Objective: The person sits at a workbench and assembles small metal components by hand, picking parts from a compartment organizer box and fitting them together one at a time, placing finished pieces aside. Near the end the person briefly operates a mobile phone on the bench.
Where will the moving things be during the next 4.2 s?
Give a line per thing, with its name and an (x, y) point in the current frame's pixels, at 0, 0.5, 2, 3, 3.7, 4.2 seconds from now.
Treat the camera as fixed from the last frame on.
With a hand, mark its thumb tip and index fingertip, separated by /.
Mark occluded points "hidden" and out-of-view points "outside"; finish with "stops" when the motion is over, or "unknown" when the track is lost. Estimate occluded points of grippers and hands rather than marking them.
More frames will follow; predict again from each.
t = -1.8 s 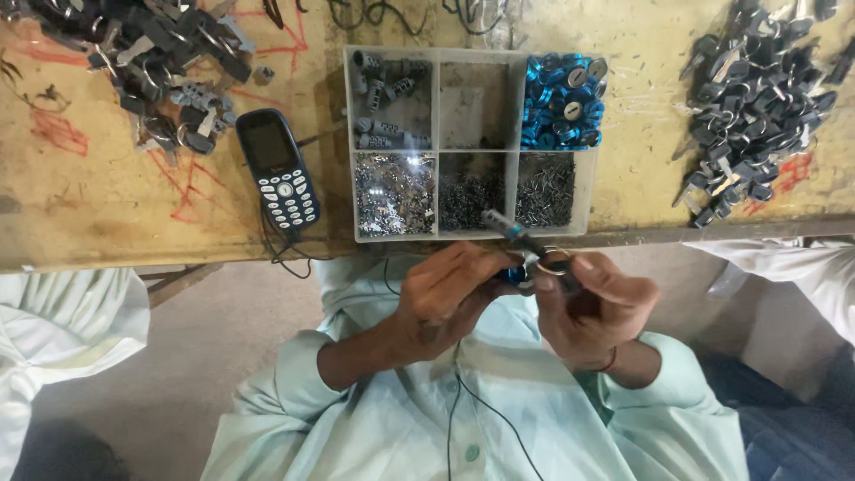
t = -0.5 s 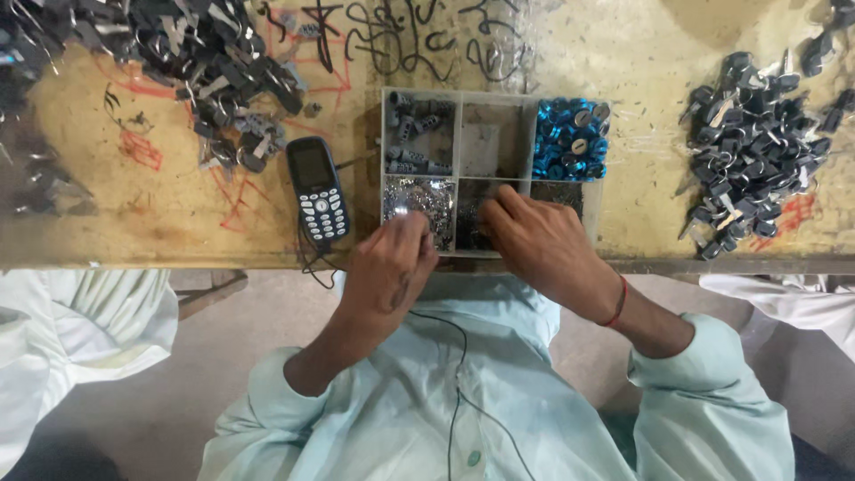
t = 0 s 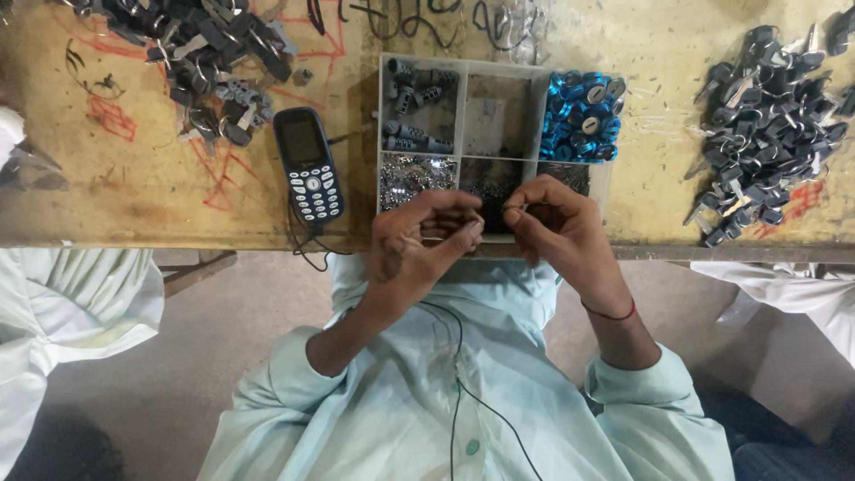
left hand: (476, 226)/(475, 203) (493, 224)/(504, 206) (492, 237)/(492, 231) (490, 260)/(495, 251) (457, 253)/(462, 236) (422, 235)/(432, 234)
right hand: (511, 216)/(514, 212) (518, 223)/(513, 226) (564, 205)/(569, 196) (514, 257)/(532, 252) (479, 253)/(473, 245) (395, 77)/(382, 62)

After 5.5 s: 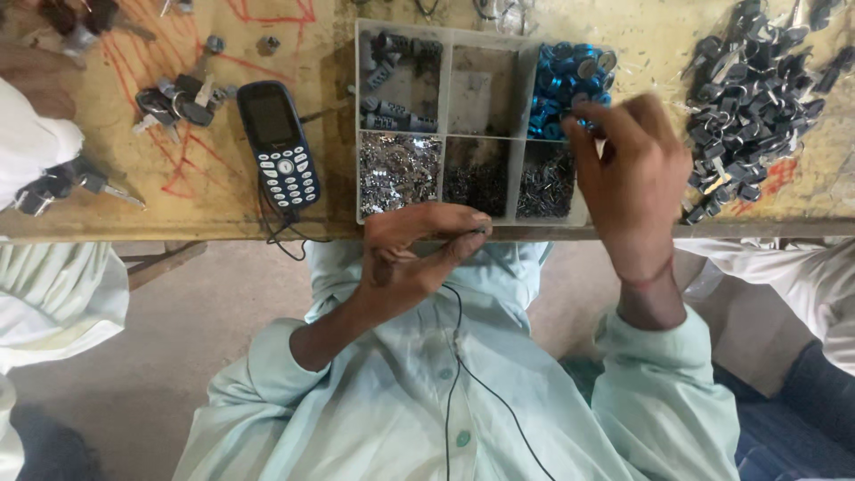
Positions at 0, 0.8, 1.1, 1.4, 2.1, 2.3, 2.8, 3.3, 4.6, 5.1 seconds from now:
grey lock cylinder with blue cap: (477, 230) (491, 231) (485, 262) (471, 218) (480, 223) (477, 222) (546, 217) (636, 125) stops
black-headed keys on a ring: hidden hidden hidden hidden (530, 220) (503, 224) (563, 230) (632, 163) stops
left hand: (475, 239)/(477, 223) (488, 267)/(509, 243) (506, 275)/(518, 248) (483, 216)/(491, 196) (482, 218)/(499, 191) (481, 219)/(491, 196) (485, 243)/(480, 181) (410, 192)/(401, 188) (483, 218)/(493, 193) (500, 240)/(503, 230)
right hand: (576, 136)/(584, 126) (508, 261)/(510, 218) (495, 272)/(495, 237) (731, 52)/(743, 19) (543, 207)/(547, 187) (520, 219)/(525, 190) (563, 210)/(574, 146) (469, 182)/(482, 171) (505, 210)/(510, 200) (515, 234)/(538, 205)

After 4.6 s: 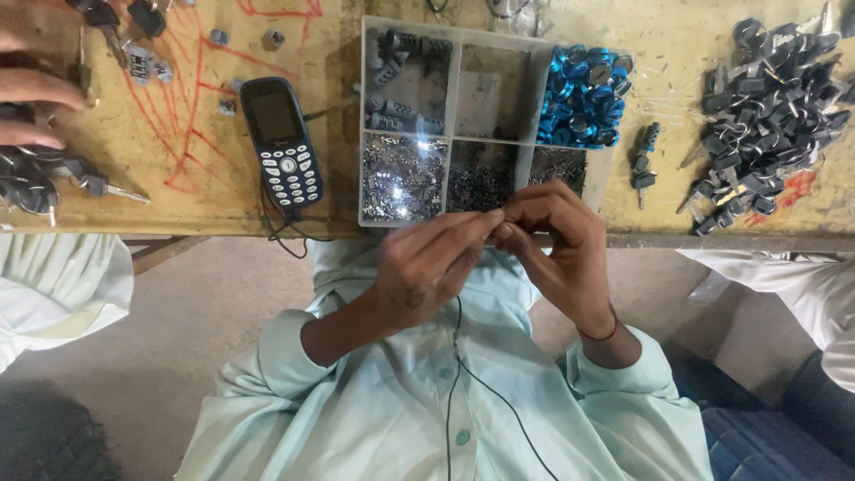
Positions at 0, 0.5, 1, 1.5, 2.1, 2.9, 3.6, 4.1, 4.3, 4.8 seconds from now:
left hand: (483, 236)/(494, 213) (499, 259)/(502, 248) (473, 235)/(473, 228) (495, 234)/(493, 224) (498, 252)/(501, 239) (493, 243)/(492, 232) (468, 250)/(475, 240) (439, 254)/(448, 241) (430, 259)/(434, 248) (422, 255)/(430, 246)
right hand: (506, 227)/(511, 218) (515, 254)/(539, 227) (552, 207)/(563, 199) (579, 220)/(583, 217) (519, 255)/(523, 248) (511, 248)/(518, 244) (480, 261)/(486, 242) (456, 255)/(470, 232) (449, 267)/(458, 246) (462, 185)/(456, 173)

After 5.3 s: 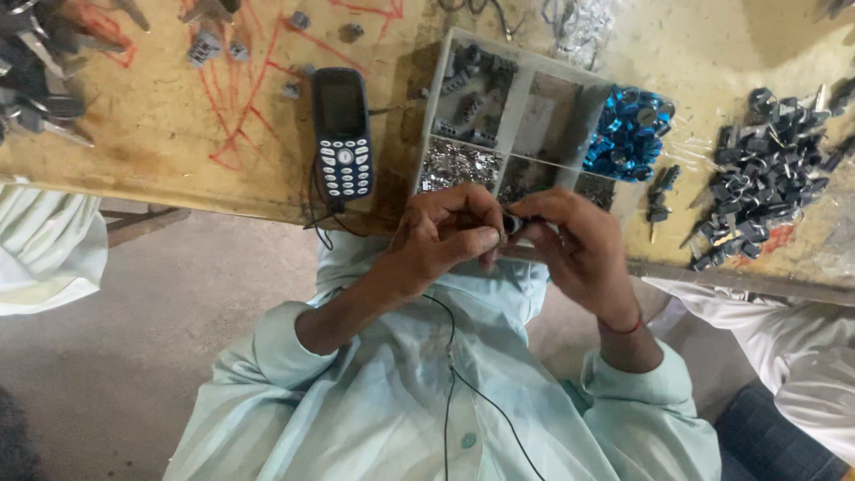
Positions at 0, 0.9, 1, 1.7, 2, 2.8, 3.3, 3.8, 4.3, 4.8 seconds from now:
grey lock cylinder with blue cap: (668, 178) (668, 178) (668, 178) (668, 178) (668, 178) (658, 197) (659, 208) (536, 241) (564, 240) (551, 236)
black-headed keys on a ring: (657, 210) (657, 210) (657, 210) (657, 210) (657, 210) (661, 230) (634, 243) (567, 253) (583, 269) (570, 269)
grey lock cylinder with blue cap: (513, 224) (560, 262) (546, 260) (558, 268) (574, 259) (576, 274) (569, 269) (555, 273) (561, 277) (553, 282)
left hand: (490, 235)/(496, 232) (555, 269)/(561, 243) (549, 268)/(552, 245) (545, 277)/(559, 266) (559, 272)/(555, 271) (569, 285)/(593, 266) (560, 277)/(581, 252) (548, 282)/(551, 261) (550, 287)/(566, 263) (537, 293)/(553, 274)
right hand: (535, 223)/(531, 200) (561, 266)/(576, 234) (578, 249)/(586, 222) (656, 165)/(666, 161) (581, 265)/(583, 255) (673, 228)/(703, 213) (623, 257)/(659, 260) (593, 262)/(629, 262) (587, 280)/(632, 286) (574, 288)/(607, 287)

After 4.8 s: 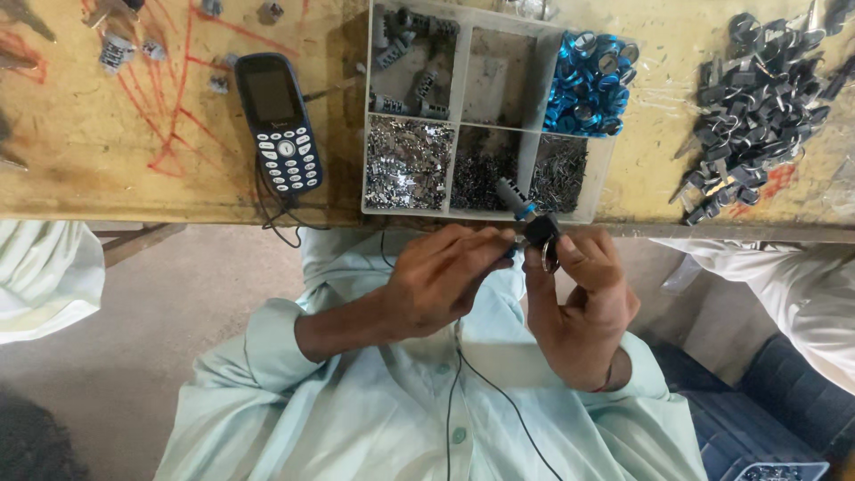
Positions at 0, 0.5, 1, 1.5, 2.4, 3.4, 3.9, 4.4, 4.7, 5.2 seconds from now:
grey lock cylinder with blue cap: (516, 200) (488, 223) (540, 315) hidden hidden hidden hidden hidden hidden hidden
black-headed keys on a ring: (540, 234) (519, 248) (568, 304) hidden hidden hidden hidden hidden hidden hidden
grey lock cylinder with blue cap: (509, 250) (495, 265) hidden hidden hidden hidden hidden hidden hidden hidden
left hand: (496, 264)/(505, 241) (501, 272)/(499, 249) (455, 306)/(461, 306) (420, 195)/(409, 197) (487, 203)/(491, 186) (502, 215)/(500, 197) (487, 206)/(490, 196) (492, 211)/(495, 197) (493, 210)/(496, 189) (498, 214)/(501, 199)
right hand: (533, 253)/(562, 249) (507, 274)/(548, 256) (536, 303)/(563, 233) (486, 199)/(496, 188) (531, 184)/(522, 192) (517, 204)/(523, 191) (507, 204)/(506, 189) (512, 209)/(512, 195) (507, 201)/(507, 185) (519, 213)/(519, 183)

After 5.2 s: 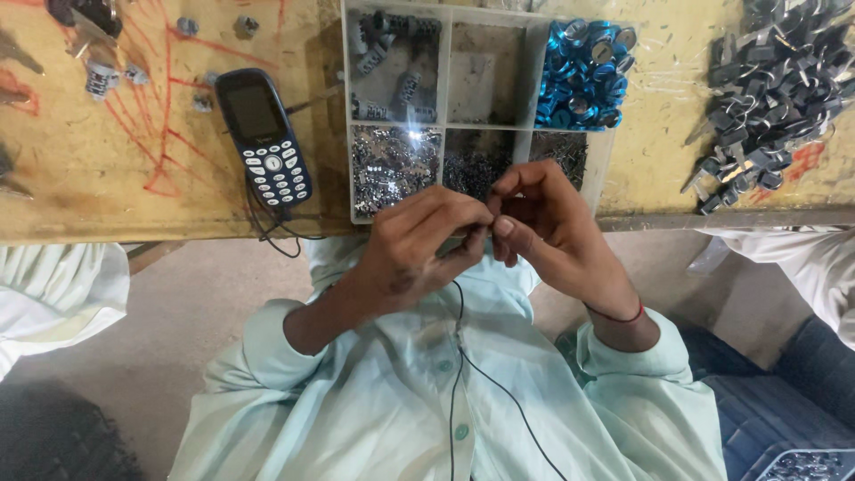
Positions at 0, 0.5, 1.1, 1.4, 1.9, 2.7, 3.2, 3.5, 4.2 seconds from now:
grey lock cylinder with blue cap: hidden hidden hidden hidden hidden (476, 220) (496, 245) (518, 247) (493, 227)
left hand: (483, 229)/(483, 216) (479, 216)/(481, 205) (480, 224)/(482, 214) (489, 233)/(496, 228) (479, 264)/(483, 249) (437, 252)/(441, 247) (494, 265)/(485, 262) (514, 277)/(510, 247) (490, 250)/(494, 228)
right hand: (507, 225)/(507, 194) (556, 199)/(570, 194) (573, 188)/(576, 180) (505, 243)/(516, 230) (493, 263)/(494, 259) (479, 236)/(489, 171) (520, 261)/(505, 245) (527, 258)/(531, 226) (549, 200)/(560, 182)

